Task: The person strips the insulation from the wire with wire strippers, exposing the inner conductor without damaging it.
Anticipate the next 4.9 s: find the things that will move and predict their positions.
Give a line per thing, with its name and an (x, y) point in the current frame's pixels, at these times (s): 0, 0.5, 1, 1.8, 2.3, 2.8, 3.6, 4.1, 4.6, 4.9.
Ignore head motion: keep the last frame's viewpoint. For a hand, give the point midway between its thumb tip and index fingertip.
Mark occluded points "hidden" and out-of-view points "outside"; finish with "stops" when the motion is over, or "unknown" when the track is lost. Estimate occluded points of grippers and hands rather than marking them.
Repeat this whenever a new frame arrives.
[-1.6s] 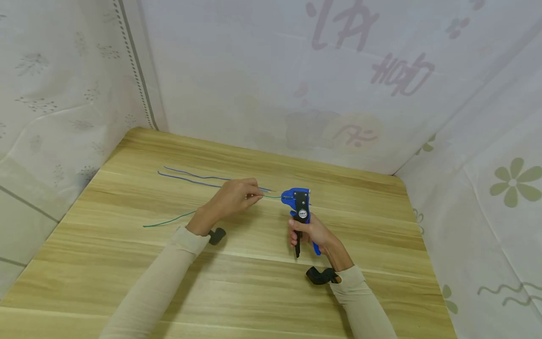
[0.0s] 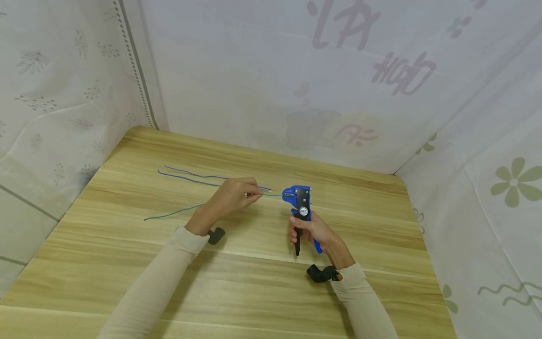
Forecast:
green wire: (208, 203) (208, 203) (208, 203) (204, 202) (204, 202) (204, 203) (201, 199) stops
blue and black wire stripper: (303, 212) (303, 213) (303, 211) (305, 211) (307, 211) (309, 209) (315, 209) stops
right hand: (285, 226) (286, 226) (286, 222) (288, 222) (290, 222) (293, 221) (299, 220) (299, 219) (295, 220) (297, 216)

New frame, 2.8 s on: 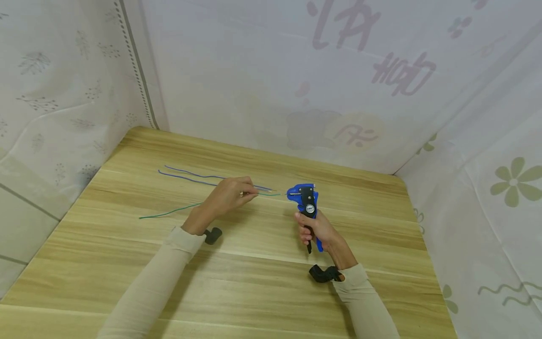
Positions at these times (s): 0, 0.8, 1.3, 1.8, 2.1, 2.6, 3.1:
blue and black wire stripper: (309, 209) (314, 209) (316, 208) (313, 209) (314, 208) (317, 208) (322, 209)
right hand: (293, 220) (299, 220) (299, 218) (295, 220) (297, 215) (310, 212) (318, 213)

